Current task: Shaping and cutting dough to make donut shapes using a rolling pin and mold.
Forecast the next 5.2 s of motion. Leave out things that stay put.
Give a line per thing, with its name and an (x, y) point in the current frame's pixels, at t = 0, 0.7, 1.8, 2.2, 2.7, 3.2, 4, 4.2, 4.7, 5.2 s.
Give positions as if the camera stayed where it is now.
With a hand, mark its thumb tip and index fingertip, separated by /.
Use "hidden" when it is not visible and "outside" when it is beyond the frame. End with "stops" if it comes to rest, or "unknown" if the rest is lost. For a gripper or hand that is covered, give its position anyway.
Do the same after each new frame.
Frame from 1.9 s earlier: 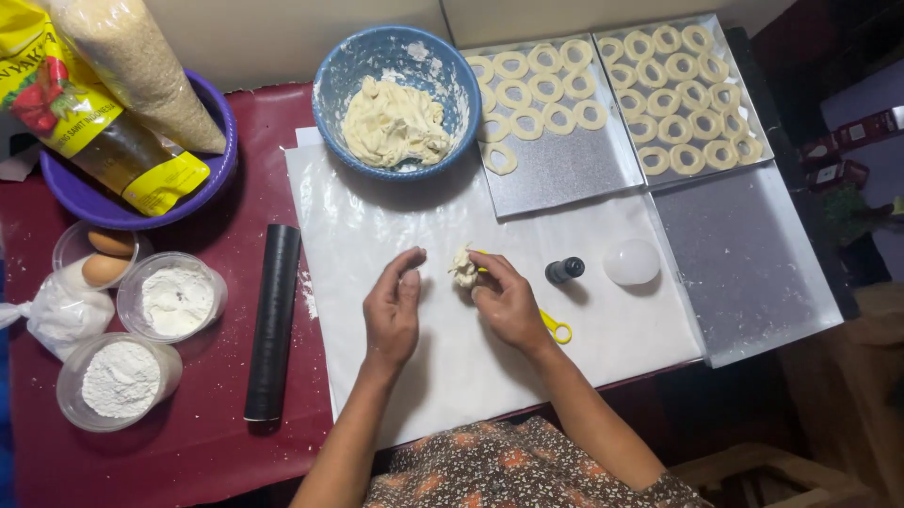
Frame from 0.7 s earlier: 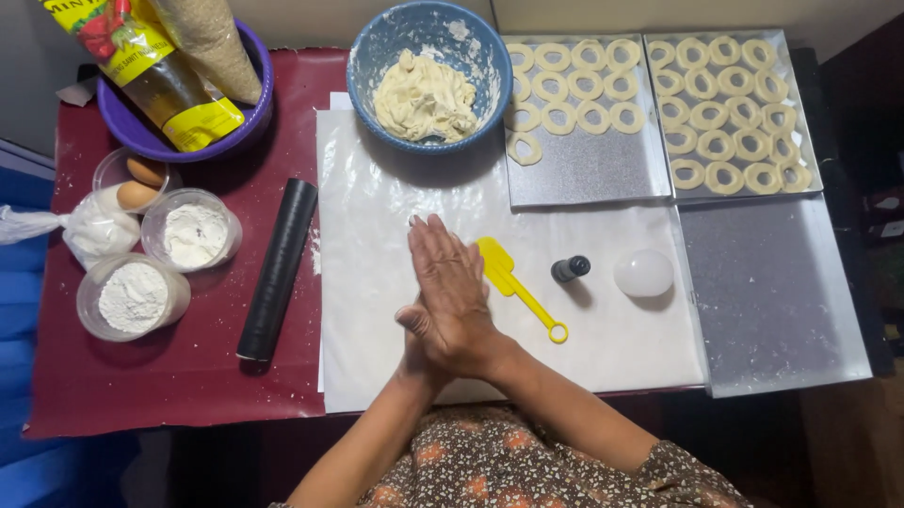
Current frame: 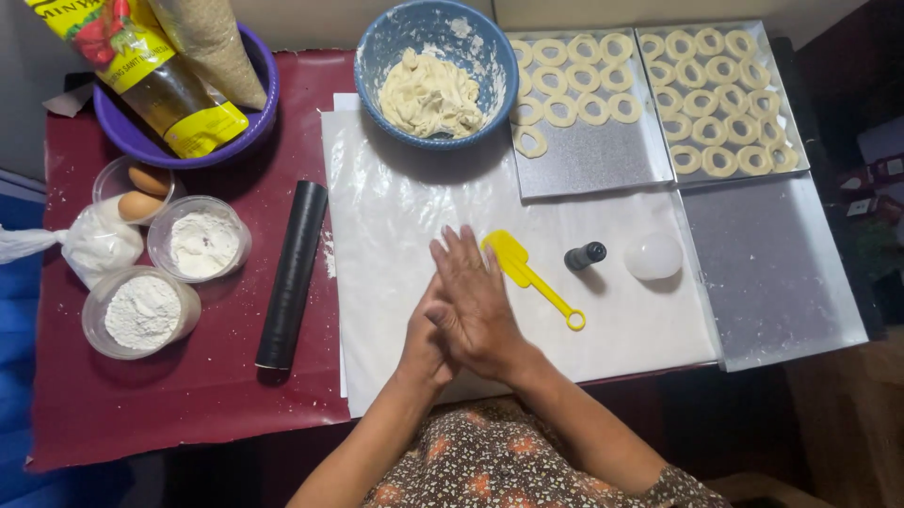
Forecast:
left hand: (448, 280)/(461, 252) (400, 263)/(434, 238) (406, 252)/(438, 232) (407, 255)/(450, 239) (437, 274)/(480, 262) (413, 255)/(452, 239) (429, 265)/(460, 247) (416, 261)/(452, 243) (428, 253)/(467, 237) (412, 245)/(442, 223)
right hand: (430, 305)/(440, 237) (406, 349)/(413, 262) (423, 307)/(431, 240) (436, 298)/(434, 238) (438, 264)/(443, 214) (425, 312)/(428, 241) (444, 272)/(448, 221) (423, 319)/(424, 247) (448, 250)/(448, 208) (424, 310)/(424, 238)

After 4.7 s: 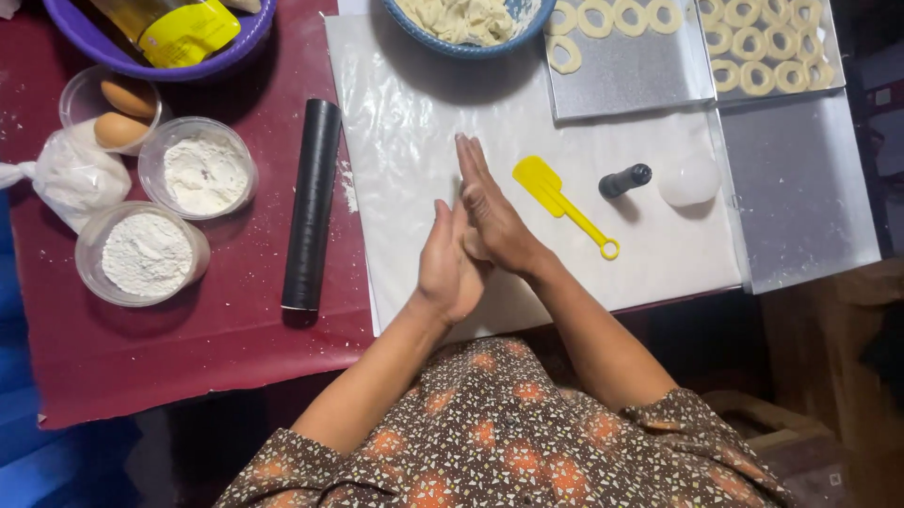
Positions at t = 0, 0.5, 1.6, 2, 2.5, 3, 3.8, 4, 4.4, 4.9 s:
small piece of dough: hidden hidden (471, 271) (484, 261) (460, 267) (479, 254) (481, 260) (477, 268) (482, 270) (484, 271)
left hand: (438, 203)/(476, 184) (421, 195)/(449, 168) (429, 209)/(454, 182) (455, 219)/(475, 195) (390, 186)/(410, 166) (480, 256)/(479, 252) (425, 232)/(461, 228) (464, 245)/(480, 259) (465, 246)/(471, 256) (468, 249)/(473, 244)
right hand: (466, 202)/(458, 151) (445, 271)/(437, 188) (478, 230)/(468, 176) (483, 204)/(475, 157) (460, 284)/(458, 244) (486, 259)/(480, 247) (502, 272)/(499, 262) (495, 278)/(484, 272) (479, 260)/(481, 259) (496, 256)/(495, 228)

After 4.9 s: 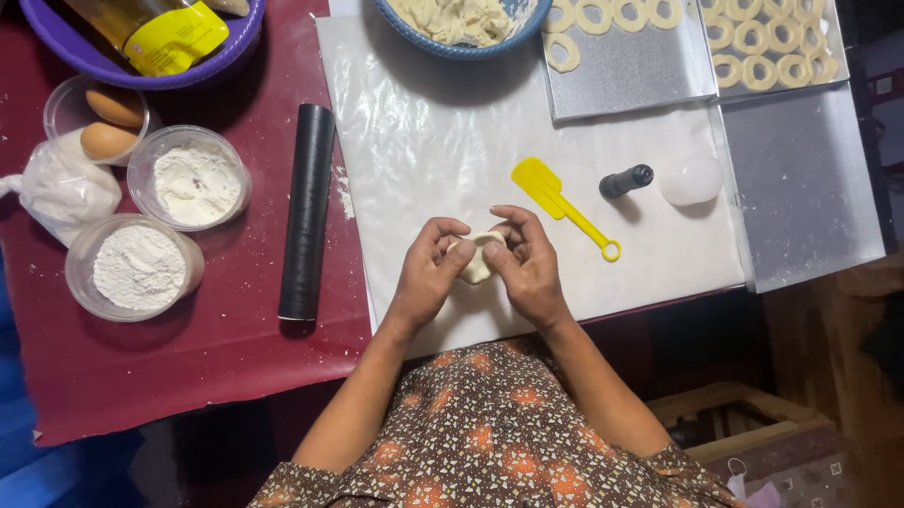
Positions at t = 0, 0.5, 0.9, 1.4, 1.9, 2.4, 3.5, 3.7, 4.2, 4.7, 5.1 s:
small piece of dough: (477, 257) (465, 252) (474, 263) (468, 258) (471, 259) (463, 241) (475, 250) (478, 256) (468, 248) (479, 264) (482, 241)
left hand: (462, 234)/(466, 228) (442, 216)/(454, 235) (463, 223)/(466, 245) (455, 222)/(464, 238) (461, 224)/(469, 238) (441, 210)/(449, 231) (473, 229)/(470, 236) (463, 218)/(464, 233) (444, 209)/(448, 223) (468, 222)/(473, 227) (470, 204)/(467, 215)
right hand: (490, 240)/(489, 212) (473, 257)/(467, 254) (478, 232)/(476, 241) (490, 226)/(480, 239) (483, 230)/(468, 236) (466, 261)/(461, 260) (481, 241)/(478, 239) (481, 228)/(476, 236) (485, 243)/(476, 241) (487, 220)/(479, 224) (494, 215)/(488, 222)

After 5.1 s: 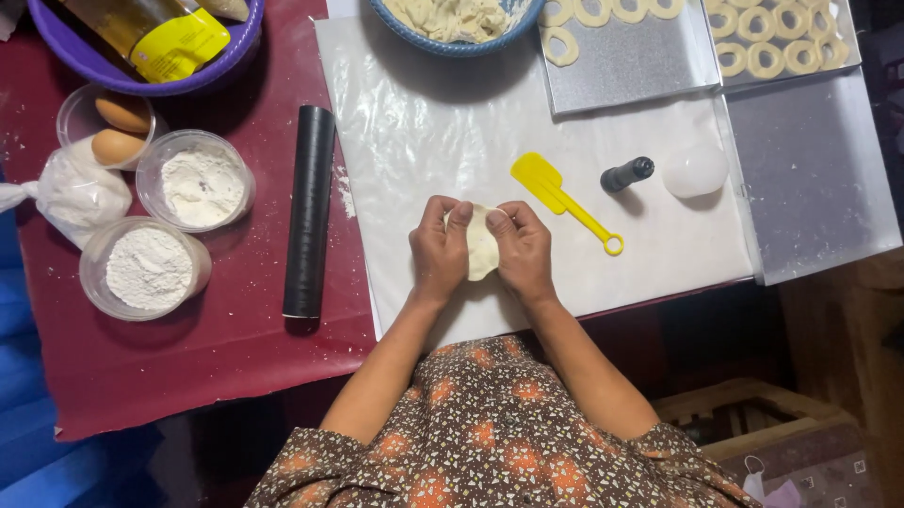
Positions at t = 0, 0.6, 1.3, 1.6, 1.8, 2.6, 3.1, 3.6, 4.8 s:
small piece of dough: (479, 243) (473, 203) (466, 190) (466, 190) (466, 190) (466, 190) (466, 190) (464, 177) (470, 195)
black rolling pin: (309, 212) (309, 212) (309, 212) (291, 211) (328, 216) (451, 202) (453, 216) (457, 171) (460, 216)
yellow plastic spatula: (566, 202) (566, 202) (595, 200) stops
left hand: (465, 206)/(463, 217) (456, 184)/(449, 175) (396, 215)/(387, 187) (316, 220)/(273, 195) (341, 230)/(308, 192) (443, 197)/(410, 155) (440, 225)/(420, 177) (434, 136)/(409, 119) (461, 189)/(451, 191)
right hand: (489, 216)/(485, 223) (485, 188)/(483, 181) (545, 198)/(545, 183) (542, 195)/(542, 182) (535, 190)/(533, 178) (472, 181)/(505, 135) (479, 217)/(511, 161) (473, 132)/(494, 131) (473, 205)/(500, 147)

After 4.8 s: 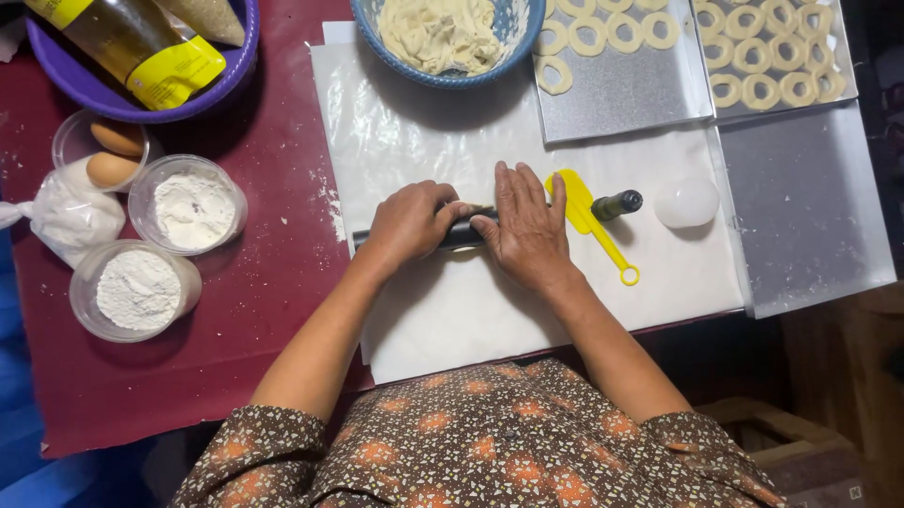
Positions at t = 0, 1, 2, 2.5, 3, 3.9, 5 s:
small piece of dough: (469, 214) (464, 228) (451, 221) stops
black rolling pin: (459, 233) (451, 272) (458, 266) (444, 229) (431, 196) (453, 225) (483, 189)
left hand: (462, 206)/(452, 206) (457, 192)/(442, 190) (439, 291)/(428, 254) (421, 249)/(400, 210) (410, 178)/(391, 176) (452, 254)/(430, 216) (469, 134)/(457, 132)
right hand: (474, 221)/(502, 165) (493, 299)/(479, 264) (507, 278)/(494, 245) (468, 235)/(471, 194) (451, 189)/(472, 178) (486, 199)/(500, 198) (534, 132)/(545, 153)

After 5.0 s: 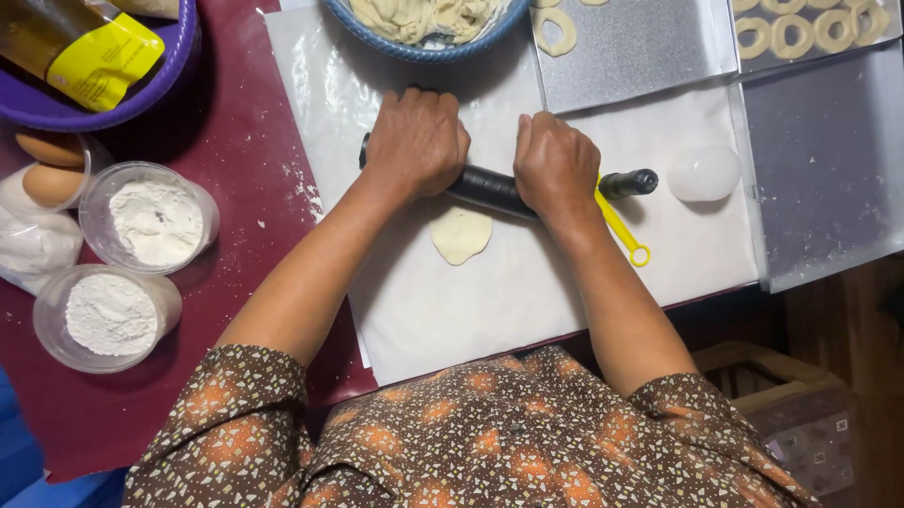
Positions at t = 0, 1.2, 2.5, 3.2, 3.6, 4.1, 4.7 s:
black rolling pin: (472, 185) (456, 219) (469, 169) (409, 161) (423, 252) (382, 220) (409, 257)
left hand: (455, 128)/(442, 126) (442, 203)/(425, 146) (433, 187)/(434, 142) (396, 194)/(380, 149) (417, 287)/(383, 255) (350, 203)/(326, 204) (400, 269)/(353, 232)
right hand: (521, 122)/(534, 144) (477, 237)/(495, 214) (495, 109)/(519, 143) (434, 161)/(442, 127) (435, 244)/(441, 222) (382, 164)/(395, 156) (420, 236)/(429, 181)

